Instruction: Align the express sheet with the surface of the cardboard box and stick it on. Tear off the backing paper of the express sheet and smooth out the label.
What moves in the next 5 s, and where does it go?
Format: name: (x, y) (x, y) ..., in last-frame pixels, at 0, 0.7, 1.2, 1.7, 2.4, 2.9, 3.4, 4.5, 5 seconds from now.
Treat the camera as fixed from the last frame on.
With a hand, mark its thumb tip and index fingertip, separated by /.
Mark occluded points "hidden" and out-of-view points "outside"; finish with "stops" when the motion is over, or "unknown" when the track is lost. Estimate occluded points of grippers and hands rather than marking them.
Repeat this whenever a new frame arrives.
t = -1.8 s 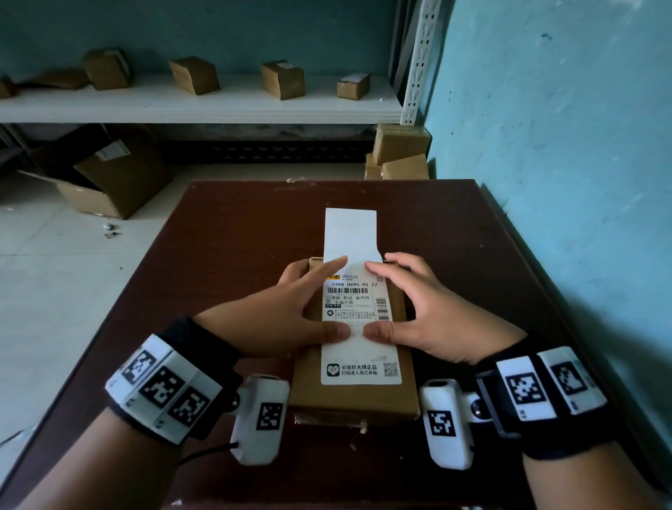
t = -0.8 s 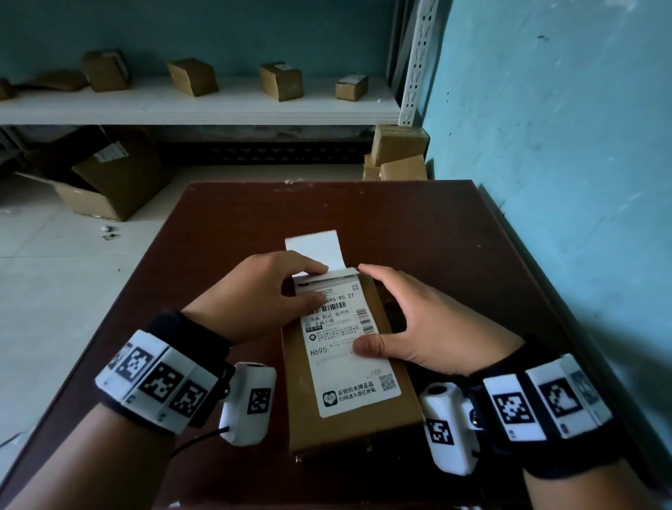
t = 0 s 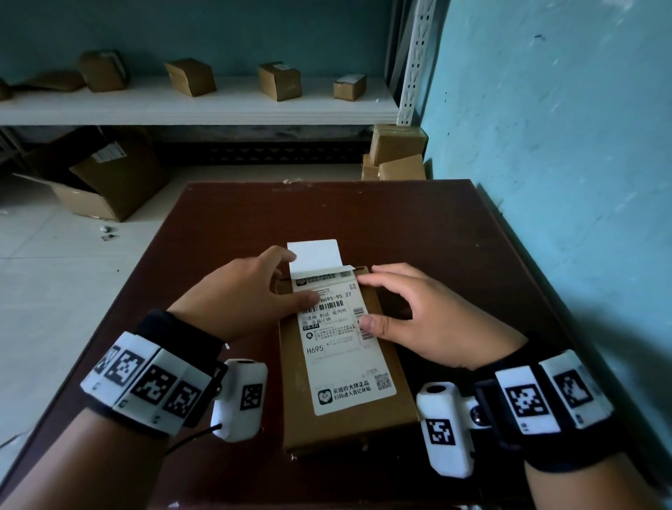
brown cardboard box: (345, 358) (341, 355) (332, 351) (341, 351) (335, 343) (343, 339) (346, 343) stops
printed shipping label: (341, 341) (340, 339) (337, 335) (344, 332) (339, 315) (346, 331) (342, 345) (320, 378) (323, 379)
white backing paper strip: (317, 260) (336, 256) (348, 277) (348, 272) (351, 253) (349, 281) (360, 290) (361, 329) (358, 324)
left hand: (321, 297)/(302, 256) (319, 292)/(327, 264) (335, 283)/(335, 286) (324, 327)/(333, 298) (325, 293)/(330, 278) (321, 306)/(339, 275) (329, 310)/(348, 285) (331, 298)/(336, 286) (329, 287)/(337, 301)
right hand: (357, 320)/(352, 272) (364, 296)/(366, 255) (358, 293)/(342, 283) (362, 286)/(350, 283) (368, 269)/(351, 266) (360, 289)/(351, 287) (378, 282)/(382, 227) (377, 304)/(362, 283) (373, 297)/(361, 287)

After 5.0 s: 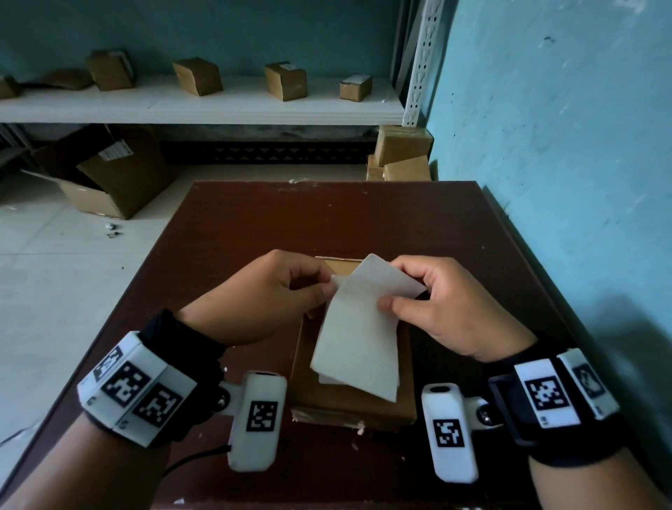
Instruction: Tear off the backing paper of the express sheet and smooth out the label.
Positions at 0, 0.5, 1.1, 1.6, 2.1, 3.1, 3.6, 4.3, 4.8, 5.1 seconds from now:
brown cardboard box: (354, 345) (352, 345) (357, 339) (362, 319) (350, 300) (347, 295) (344, 294) (335, 296) (327, 289) (325, 290)
printed shipping label: (330, 379) (347, 359) (330, 328) (353, 309) (321, 267) (319, 269) (317, 267) (326, 271) (321, 265) (319, 266)
white backing paper strip: (364, 324) (369, 306) (381, 284) (394, 272) (398, 268) (409, 269) (409, 268) (403, 270) (399, 266) (397, 268)
left hand: (336, 287)/(344, 301) (338, 337)/(336, 272) (324, 293)/(329, 266) (362, 326)/(359, 257) (391, 342)/(352, 296) (383, 331)/(359, 261) (390, 326)/(364, 247) (374, 342)/(347, 268) (361, 333)/(347, 267) (354, 339)/(346, 271)
right hand: (380, 297)/(368, 287) (387, 295)/(374, 273) (403, 285)/(393, 269) (415, 274)/(411, 254) (424, 270)/(421, 249) (422, 260)/(422, 262) (421, 261)/(423, 262) (414, 261)/(415, 262) (412, 259)/(414, 252) (410, 260)/(411, 255)

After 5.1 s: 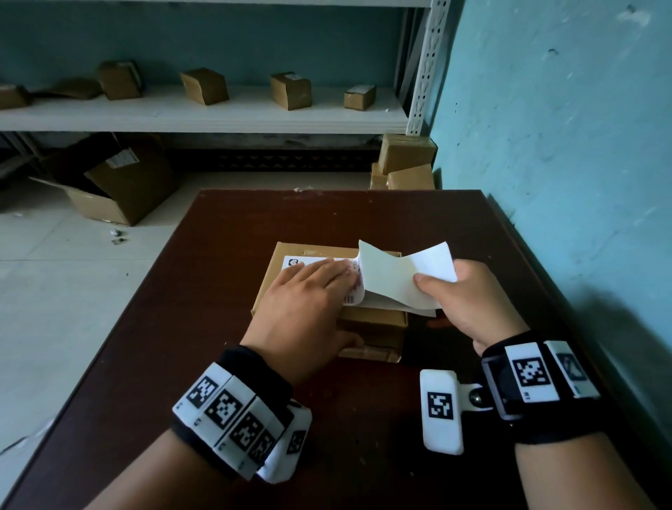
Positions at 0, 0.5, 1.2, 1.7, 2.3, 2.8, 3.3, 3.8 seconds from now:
white backing paper strip: (404, 278) (402, 281) (399, 280) (410, 277) (400, 277) (404, 277) (409, 274) (418, 275)
left hand: (362, 351)/(353, 281) (370, 341)/(358, 262) (368, 330)/(352, 265) (337, 313)/(322, 252) (373, 334)/(355, 252) (378, 335)/(355, 256) (377, 334)/(357, 261) (382, 336)/(357, 256)
right hand: (418, 270)/(418, 265) (417, 271)/(416, 269) (415, 274)/(412, 269) (424, 272)/(421, 268) (415, 271)/(410, 267) (419, 269)/(415, 266) (422, 270)/(421, 271) (433, 268)/(431, 269)

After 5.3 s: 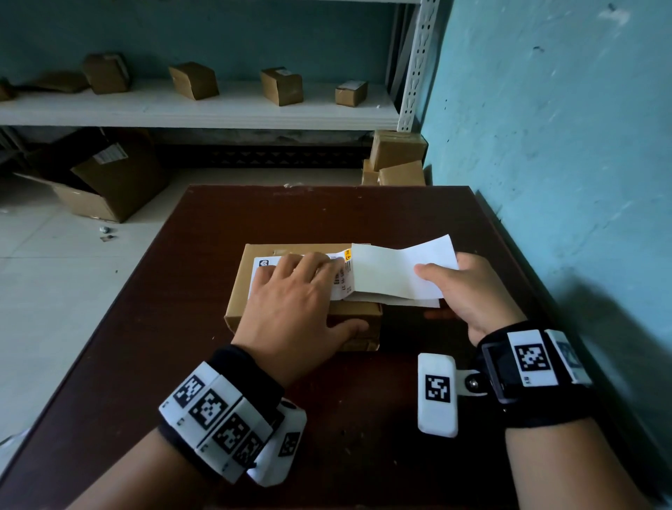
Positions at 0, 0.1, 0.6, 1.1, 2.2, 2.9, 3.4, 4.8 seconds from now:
brown cardboard box: (306, 295) (306, 296) (304, 296) (307, 297) (308, 301) (318, 303) (310, 302) (307, 301)
left hand: (370, 324)/(340, 265) (369, 321)/(342, 268) (378, 332)/(339, 247) (377, 329)/(341, 284) (380, 332)/(345, 264) (342, 344)/(344, 291) (382, 338)/(346, 285) (381, 334)/(350, 247)

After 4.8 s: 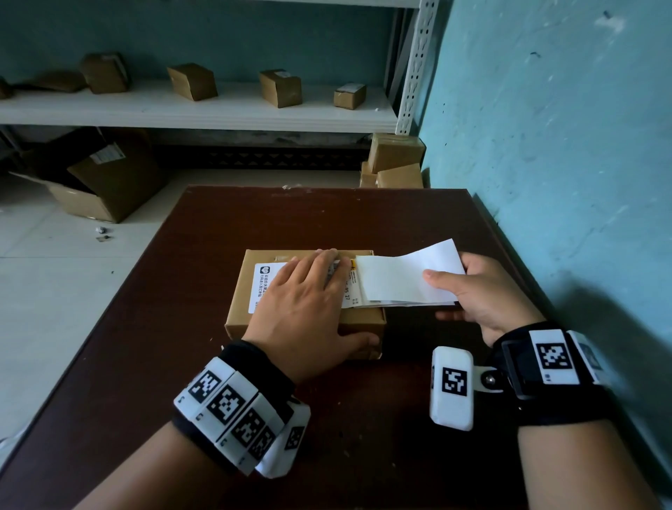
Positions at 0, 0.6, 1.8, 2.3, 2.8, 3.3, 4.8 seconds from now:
white backing paper strip: (410, 277) (412, 276) (415, 276) (417, 279) (446, 272) (424, 269) (482, 319)
left hand: (380, 335)/(350, 249) (382, 335)/(351, 246) (382, 338)/(350, 250) (381, 336)/(351, 251) (381, 335)/(364, 252) (381, 277)/(363, 234) (372, 276)/(386, 272)
right hand: (423, 270)/(424, 261) (428, 269)/(427, 258) (433, 269)/(435, 262) (443, 274)/(444, 266) (464, 263)/(468, 254) (439, 261)/(438, 249) (493, 308)/(482, 296)

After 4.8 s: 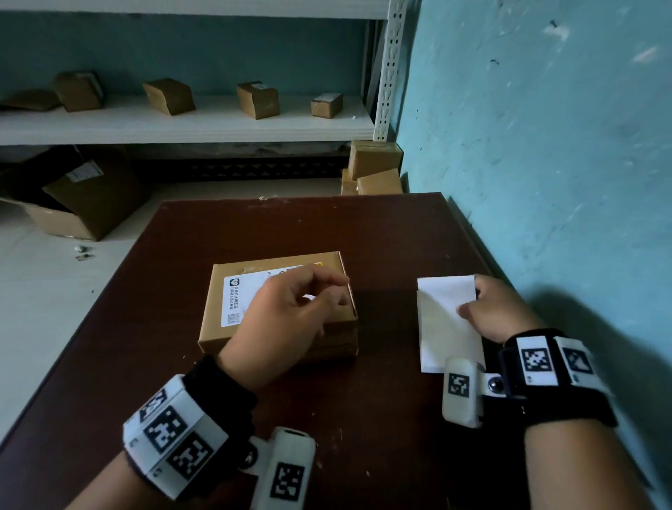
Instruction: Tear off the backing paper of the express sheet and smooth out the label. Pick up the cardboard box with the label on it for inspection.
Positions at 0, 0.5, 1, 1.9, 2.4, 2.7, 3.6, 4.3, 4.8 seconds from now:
brown cardboard box: (279, 308) (284, 304) (297, 322) (302, 317) (297, 330) (298, 312) (302, 306) (306, 302) (312, 275)
printed shipping label: (270, 293) (282, 290) (295, 305) (303, 301) (300, 320) (301, 312) (304, 306) (307, 299) (309, 270)
white backing paper strip: (448, 322) (427, 310) stops
left hand: (335, 285)/(348, 281) (326, 335)/(309, 261) (306, 295)/(295, 256) (298, 320)/(260, 267) (266, 274)/(262, 260) (270, 272)/(267, 230) (262, 245)/(258, 225) (314, 322)/(307, 241) (333, 345)/(319, 251)
right hand: (465, 309)/(454, 297) (456, 275)/(458, 249) (308, 288)/(354, 256) (296, 306)/(323, 273) (294, 351)/(340, 253) (302, 353)/(350, 215) (296, 345)/(352, 219) (324, 276)/(321, 273) (338, 249)/(359, 242)

